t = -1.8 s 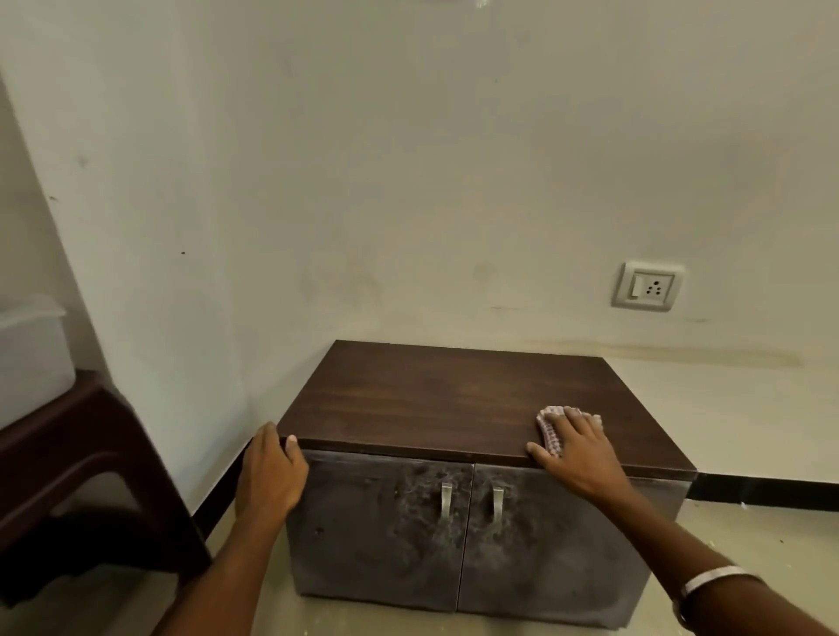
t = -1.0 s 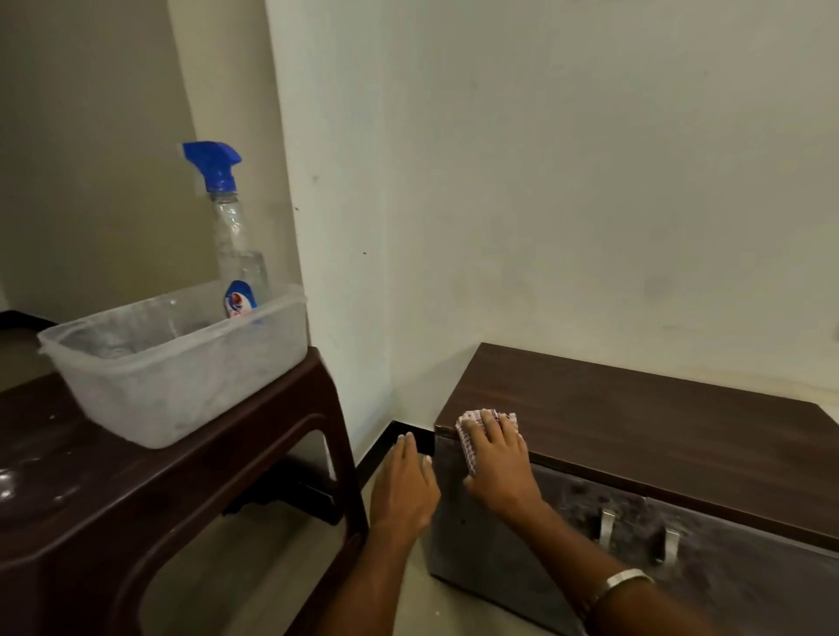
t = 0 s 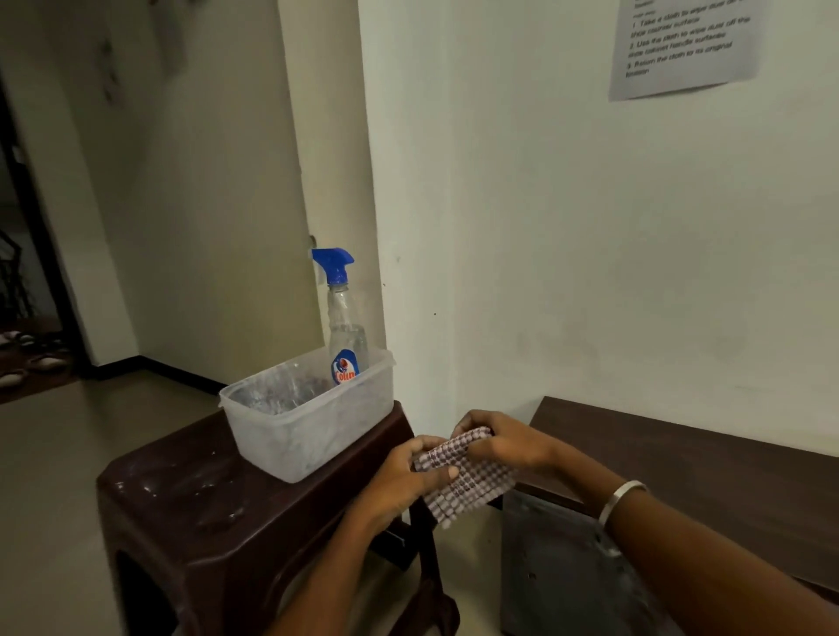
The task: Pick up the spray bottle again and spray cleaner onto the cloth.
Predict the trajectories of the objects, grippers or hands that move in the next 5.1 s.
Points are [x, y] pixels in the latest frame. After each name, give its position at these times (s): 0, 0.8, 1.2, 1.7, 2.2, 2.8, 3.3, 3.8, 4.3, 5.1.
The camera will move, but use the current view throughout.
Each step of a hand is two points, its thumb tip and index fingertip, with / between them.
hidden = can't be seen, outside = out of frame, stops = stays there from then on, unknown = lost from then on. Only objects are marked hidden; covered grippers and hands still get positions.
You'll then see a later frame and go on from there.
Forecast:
checkered cloth: [461, 475] [319, 335] [288, 319] [270, 331] [236, 306] [238, 307] [242, 286] [249, 286] [252, 285] [270, 289]
clear spray bottle with blue trigger: [346, 334] [346, 334] [346, 338] [335, 342] [327, 297] [309, 271] [337, 352] [348, 350] [373, 371] [408, 383]
left hand: [460, 473]/[451, 449] [332, 335]/[320, 326] [294, 319]/[283, 308] [241, 318]/[266, 323] [205, 293]/[235, 293] [208, 295]/[235, 299] [214, 273]/[247, 275] [217, 273]/[247, 276] [222, 273]/[254, 274] [238, 274]/[270, 275]
right hand: [467, 448]/[454, 439] [363, 286]/[362, 287] [324, 287]/[337, 284] [299, 291]/[297, 268] [260, 223]/[266, 226] [231, 186]/[240, 188] [251, 269]/[261, 264] [269, 261]/[284, 260] [282, 292]/[294, 292] [328, 303]/[340, 307]

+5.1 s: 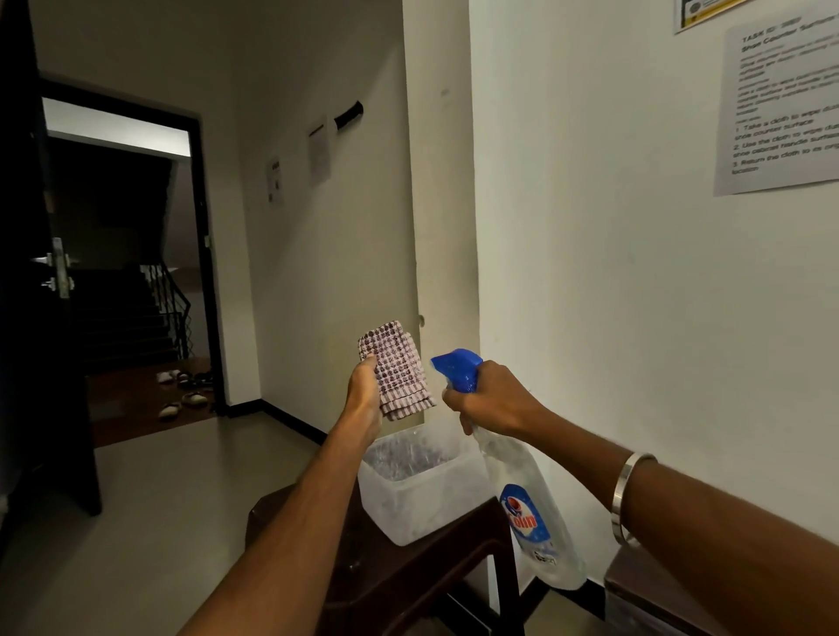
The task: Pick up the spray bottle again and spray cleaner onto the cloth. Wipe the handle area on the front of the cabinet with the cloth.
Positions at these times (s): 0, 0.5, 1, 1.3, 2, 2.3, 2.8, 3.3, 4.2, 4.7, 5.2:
checkered cloth: [396, 372] [396, 372] [398, 373] [401, 380] [382, 415] [381, 418] [388, 417] [383, 417] [419, 395] [611, 460] outside
clear spray bottle with blue trigger: [510, 468] [513, 492] [529, 476] [499, 407] [452, 371] [458, 408] [456, 410] [455, 409] [448, 412] stops
left hand: [373, 359]/[396, 361] [376, 360]/[397, 363] [378, 362]/[398, 363] [378, 367]/[400, 371] [360, 404]/[372, 407] [359, 406]/[366, 409] [369, 406]/[374, 411] [366, 407]/[365, 412] [395, 382]/[406, 385] [583, 436]/[623, 446] outside
right hand: [445, 392]/[454, 395] [446, 415]/[453, 415] [465, 401]/[473, 403] [443, 336]/[453, 339] [419, 312]/[427, 315] [430, 358]/[434, 358] [427, 378]/[439, 364] [446, 435]/[463, 411] [482, 420]/[492, 397] [653, 418]/[627, 432] outside

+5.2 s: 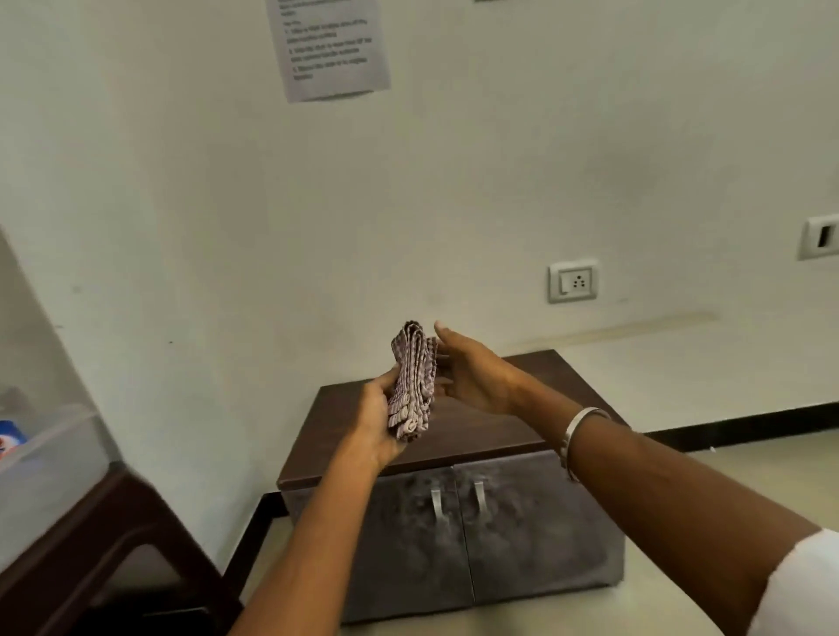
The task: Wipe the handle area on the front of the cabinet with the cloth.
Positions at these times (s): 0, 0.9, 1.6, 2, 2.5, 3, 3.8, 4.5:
checkered cloth: [414, 382] [488, 533] [487, 524] [487, 525] [488, 527] [485, 528] [487, 539] [487, 553]
left hand: [404, 368]/[433, 377] [471, 508]/[497, 518] [475, 488]/[479, 498] [473, 486]/[479, 499] [476, 488]/[482, 503] [483, 483]/[477, 500] [475, 497]/[475, 508] [476, 512]/[472, 518]
right hand: [429, 328]/[404, 355] [493, 498]/[489, 488] [485, 486]/[489, 479] [484, 483]/[486, 480] [484, 481]/[484, 480] [495, 487]/[494, 484] [488, 495]/[488, 491] [487, 514]/[489, 504]

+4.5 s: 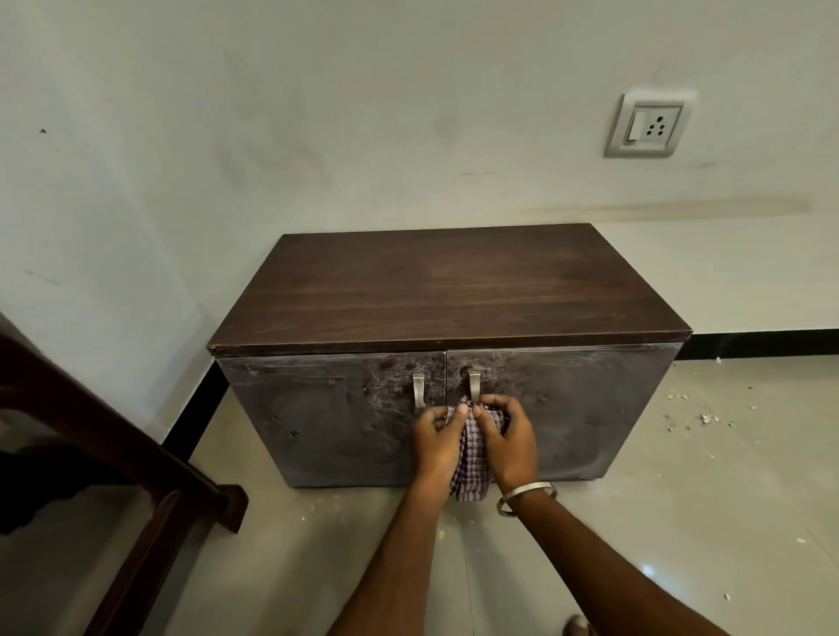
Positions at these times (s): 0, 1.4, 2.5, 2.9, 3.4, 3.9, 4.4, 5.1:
checkered cloth: [472, 451] [463, 464] [418, 430] [419, 429] [418, 445] [417, 448] [418, 454] [421, 461]
left hand: [465, 406]/[459, 411] [457, 416]/[448, 427] [410, 373]/[411, 394] [410, 374]/[409, 389] [412, 392]/[412, 403] [411, 397]/[411, 406] [411, 403]/[409, 412] [411, 414]/[410, 423]
right hand: [479, 409]/[482, 399] [469, 421]/[480, 419] [426, 372]/[430, 378] [426, 374]/[428, 379] [425, 391]/[427, 395] [423, 396]/[426, 399] [424, 409]/[426, 408] [427, 413]/[433, 411]

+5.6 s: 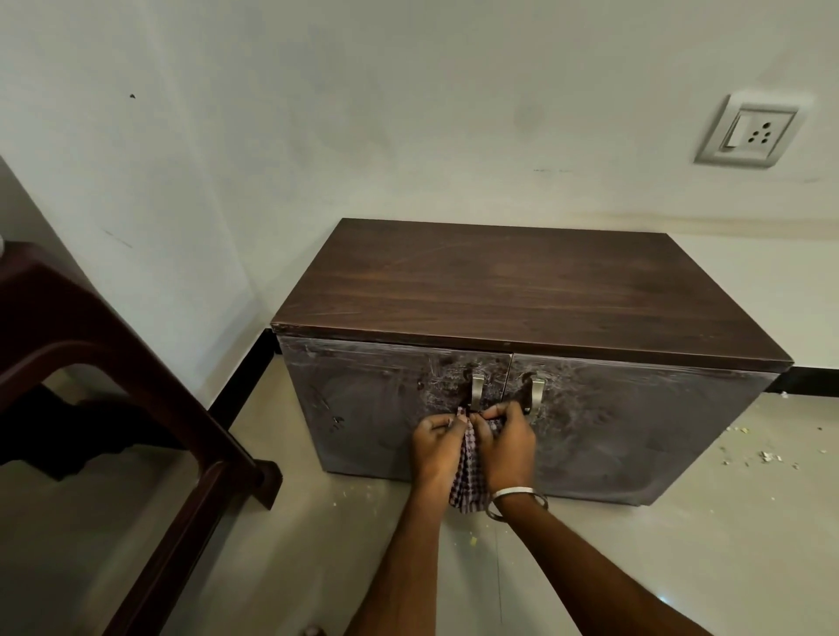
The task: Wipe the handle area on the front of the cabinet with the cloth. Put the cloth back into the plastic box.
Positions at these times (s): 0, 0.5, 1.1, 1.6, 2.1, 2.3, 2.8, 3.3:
checkered cloth: [469, 462] [467, 466] [382, 373] [164, 199] outside outside outside outside
left hand: [462, 418]/[457, 421] [467, 422]/[462, 419] [355, 324]/[339, 324] [88, 119]/[77, 135] outside outside outside outside
right hand: [478, 418]/[483, 418] [478, 424]/[495, 413] [389, 379]/[407, 355] [154, 181]/[204, 164] outside outside outside outside

